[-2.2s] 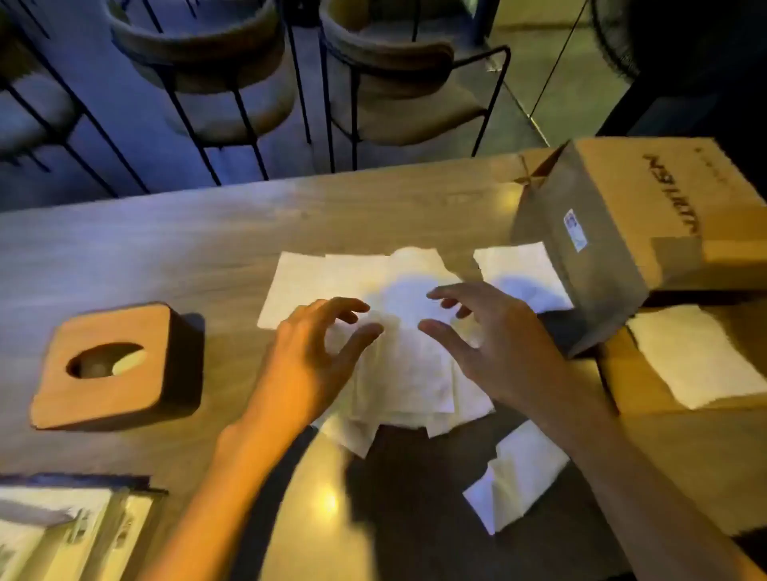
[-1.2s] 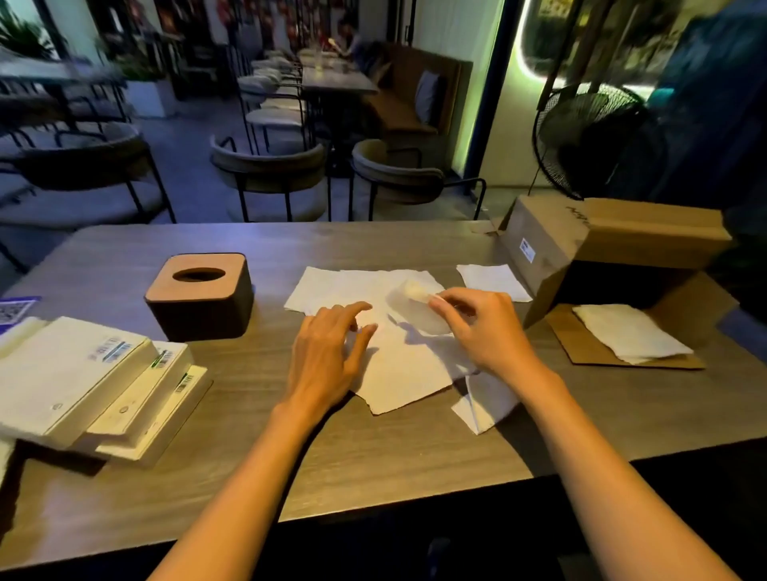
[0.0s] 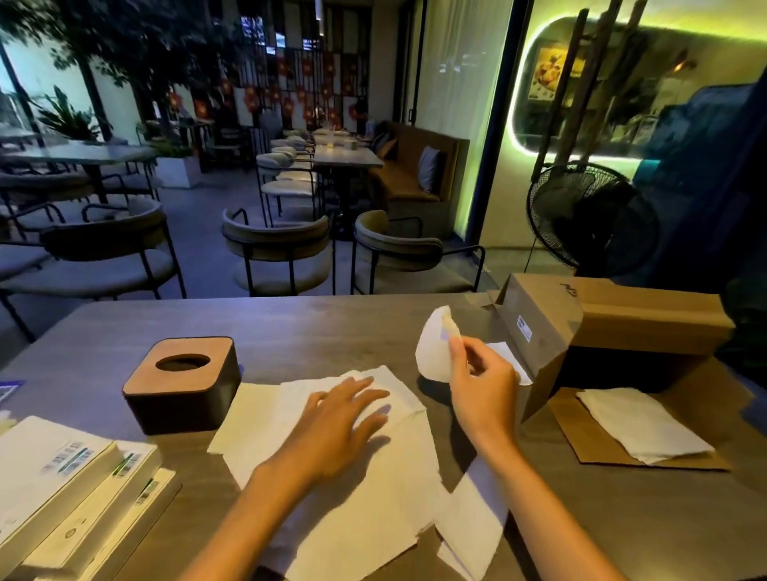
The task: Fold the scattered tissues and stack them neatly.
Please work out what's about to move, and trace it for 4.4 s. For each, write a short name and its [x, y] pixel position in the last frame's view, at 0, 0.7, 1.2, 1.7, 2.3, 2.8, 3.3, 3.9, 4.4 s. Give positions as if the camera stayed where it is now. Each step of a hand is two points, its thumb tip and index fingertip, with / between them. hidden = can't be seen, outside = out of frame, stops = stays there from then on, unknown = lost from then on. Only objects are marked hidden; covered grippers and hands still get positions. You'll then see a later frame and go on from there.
white folded tissue: [436, 345] [377, 331] [405, 327] [405, 327] hidden hidden hidden hidden hidden
white folded tissue: [512, 363] [512, 363] [456, 347] [399, 328] [391, 342] [385, 347] [382, 346] [382, 346] hidden
white folded tissue: [389, 398] [389, 398] [389, 398] [389, 398] [389, 398] [389, 398] [389, 398] [381, 329] [376, 323]
left hand: [389, 415]/[390, 391] [394, 443]/[390, 422] [399, 376]/[393, 371] [391, 322]/[386, 319] [365, 343]/[357, 317] [360, 353]/[354, 321] [373, 390]/[357, 382] [371, 326]/[365, 312] [368, 318]/[373, 308]
right hand: [453, 344]/[451, 336] [402, 351]/[408, 334] [446, 364]/[443, 357] [431, 315]/[423, 314] [412, 329]/[422, 333] [405, 339]/[411, 341] [402, 333]/[407, 342] [398, 328]/[396, 326] [395, 325]/[396, 315]

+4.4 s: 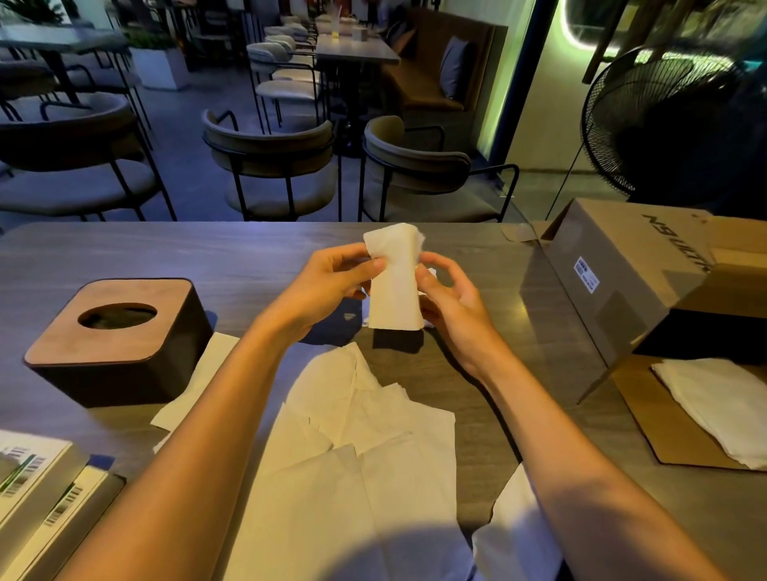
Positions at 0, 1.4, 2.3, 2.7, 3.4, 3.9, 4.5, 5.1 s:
white folded tissue: [394, 277] [407, 297] [411, 290] [411, 290] [411, 290] hidden hidden hidden
white folded tissue: [380, 417] [380, 417] [409, 349] [402, 309] [404, 268] [404, 293] [401, 297] [402, 285]
left hand: [379, 260]/[387, 245] [383, 304]/[361, 259] [400, 315]/[396, 325] [391, 289]/[384, 290] [372, 270]/[371, 259] [367, 279]/[360, 255] [372, 284]/[363, 257] [391, 318]/[384, 294]
right hand: [417, 271]/[418, 254] [432, 287]/[445, 270] [443, 260]/[422, 324] [433, 279]/[429, 289] [449, 266]/[444, 260] [436, 285]/[440, 274] [423, 286]/[441, 276] [417, 317]/[429, 292]

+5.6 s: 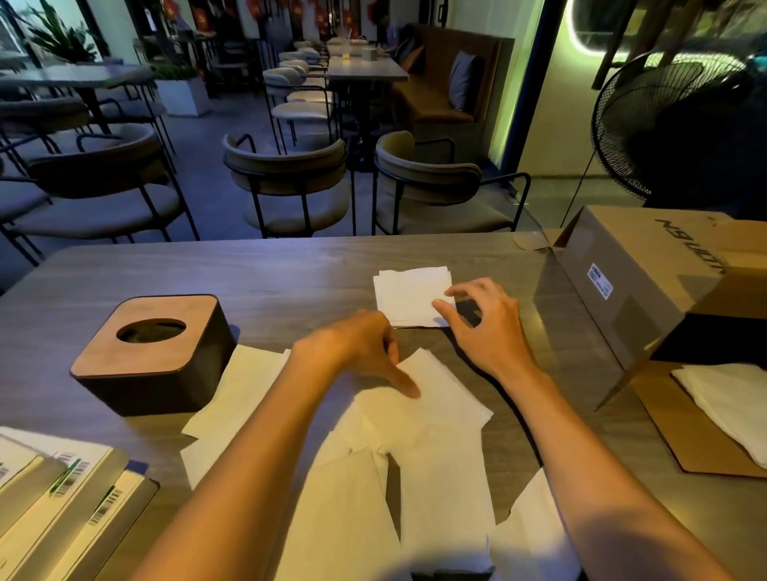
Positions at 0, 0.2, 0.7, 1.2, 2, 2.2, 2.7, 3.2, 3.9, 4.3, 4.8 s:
white folded tissue: [423, 401] [418, 376] [426, 274] [414, 289] [418, 304] [418, 304] [418, 304] hidden hidden hidden hidden
white folded tissue: [445, 500] [445, 500] [445, 500] [445, 500] [450, 491] [434, 450] [434, 329] [417, 287] [416, 294] [416, 303] [416, 303]
white folded tissue: hidden hidden hidden hidden hidden hidden hidden [368, 401] [368, 401] [356, 408] [351, 368]
left hand: [413, 386]/[390, 373] [411, 355]/[398, 347] [397, 280]/[396, 283] [386, 284]/[376, 270] [423, 427]/[413, 398] [418, 376]/[412, 358] [433, 337]/[428, 313] [389, 281]/[382, 278] [399, 295]/[384, 302] [367, 376]/[362, 371] [365, 319]/[364, 317]
right hand: [436, 304]/[445, 297] [436, 293]/[434, 303] [445, 269]/[442, 267] [442, 289]/[449, 275] [450, 360]/[453, 351] [466, 380]/[450, 381] [463, 317]/[452, 315] [447, 271]/[449, 255] [444, 283]/[449, 266] [370, 366]/[374, 361] [388, 345]/[379, 340]

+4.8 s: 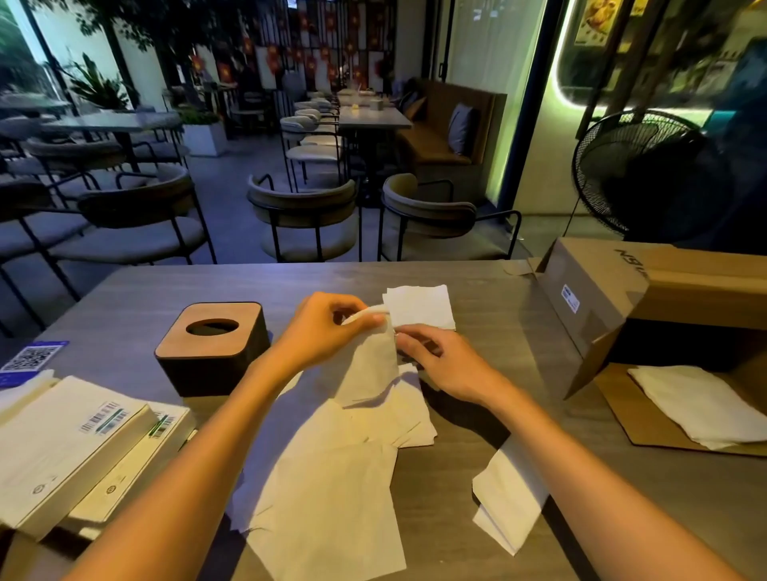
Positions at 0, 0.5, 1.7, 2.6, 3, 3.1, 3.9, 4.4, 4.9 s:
white folded tissue: [368, 357] [409, 283] [422, 303] [422, 303] hidden hidden hidden hidden hidden
white folded tissue: hidden [385, 402] [386, 401] [380, 381] [424, 317] [433, 305] [428, 300] [423, 294] [419, 304]
white folded tissue: hidden hidden hidden hidden [419, 372] [432, 358] [401, 444] stops
left hand: [381, 316]/[379, 317] [389, 296]/[389, 297] [386, 366]/[385, 366] [367, 330]/[371, 319] [398, 317]/[400, 309] [405, 309]/[407, 310] [413, 315]/[415, 328] [406, 295]/[397, 286] [413, 306]/[395, 296]
right hand: [397, 339]/[390, 338] [437, 278]/[433, 286] [382, 378]/[397, 379] [389, 359]/[394, 321] [443, 284]/[434, 286] [454, 275]/[444, 272] [447, 278]/[437, 276] [441, 283]/[450, 276] [433, 295]/[445, 280]

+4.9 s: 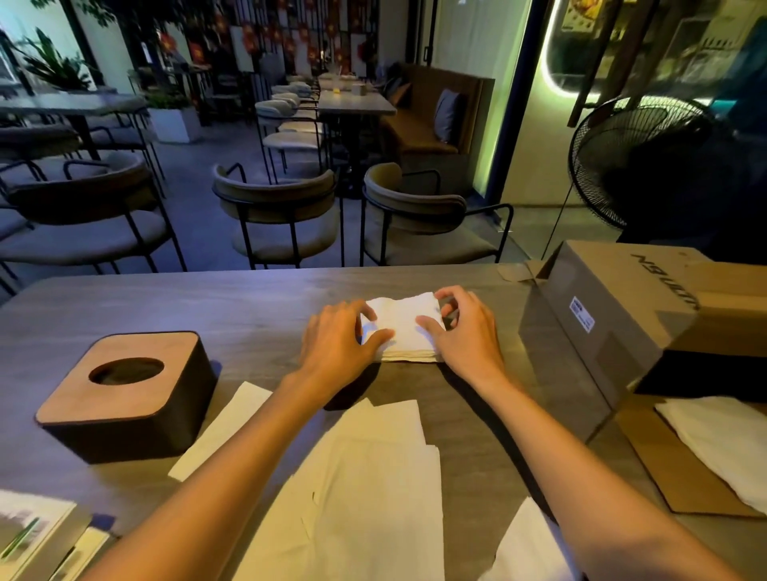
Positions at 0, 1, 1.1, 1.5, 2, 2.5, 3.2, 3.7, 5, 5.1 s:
white folded tissue: [381, 503] [383, 352] [382, 337] [398, 313] [403, 325] [397, 365] [397, 365] [397, 365] hidden hidden
white folded tissue: [389, 422] [389, 422] [389, 422] [389, 422] [389, 422] [391, 477] [381, 427] [390, 404] [403, 307] [405, 305]
white folded tissue: hidden hidden hidden hidden hidden hidden [447, 398] [384, 443] [387, 433] [387, 433]
left hand: [395, 329]/[374, 315] [368, 357]/[359, 329] [369, 340]/[361, 321] [374, 314]/[367, 302] [374, 321]/[359, 297] [389, 426]/[374, 414] [362, 395]/[360, 374] [358, 381]/[350, 418] [381, 315]/[377, 297] [379, 306]/[376, 294]
right hand: [420, 314]/[434, 295] [433, 347]/[423, 345] [430, 341]/[423, 340] [437, 312]/[434, 307] [435, 323]/[440, 312] [402, 384]/[412, 382] [423, 368]/[416, 367] [442, 355]/[442, 360] [443, 301]/[439, 298] [440, 300]/[439, 294]

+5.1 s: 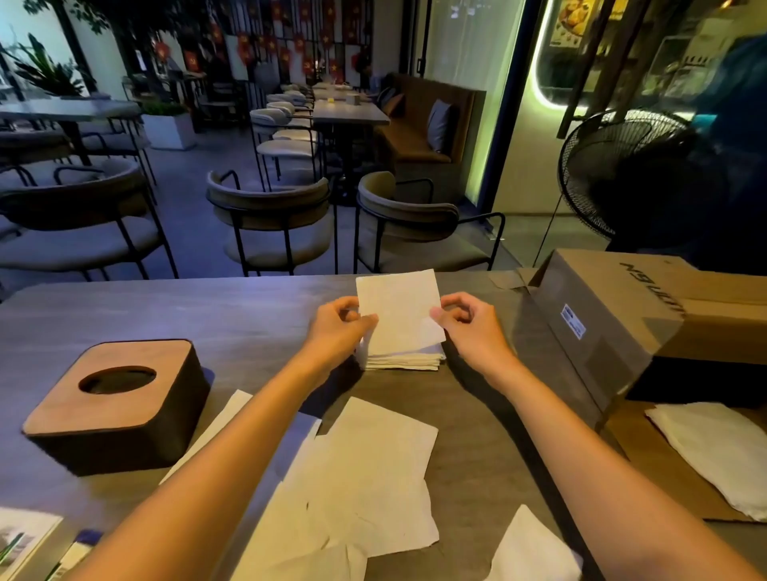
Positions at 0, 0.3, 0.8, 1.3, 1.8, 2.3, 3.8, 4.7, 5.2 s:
white folded tissue: [400, 313] [397, 328] [392, 338] [392, 338] hidden hidden hidden hidden hidden
white folded tissue: [381, 441] [381, 441] [384, 446] [380, 434] [388, 362] [400, 321] [396, 355] hidden hidden
white folded tissue: [386, 515] [386, 515] [386, 515] [386, 515] [386, 515] [386, 515] [390, 465] [389, 336] [396, 328]
left hand: [373, 313]/[370, 301] [369, 322]/[357, 302] [372, 403]/[349, 397] [378, 410]/[363, 368] [350, 366]/[353, 371] [362, 309]/[354, 297] [367, 414]/[359, 398] [347, 328]/[344, 320] [366, 322]/[357, 301]
right hand: [434, 308]/[433, 302] [428, 322]/[432, 313] [409, 365]/[419, 333] [401, 395]/[398, 392] [437, 357]/[435, 359] [435, 312]/[439, 303] [402, 431]/[402, 434] [427, 323]/[427, 315] [425, 317]/[428, 310]

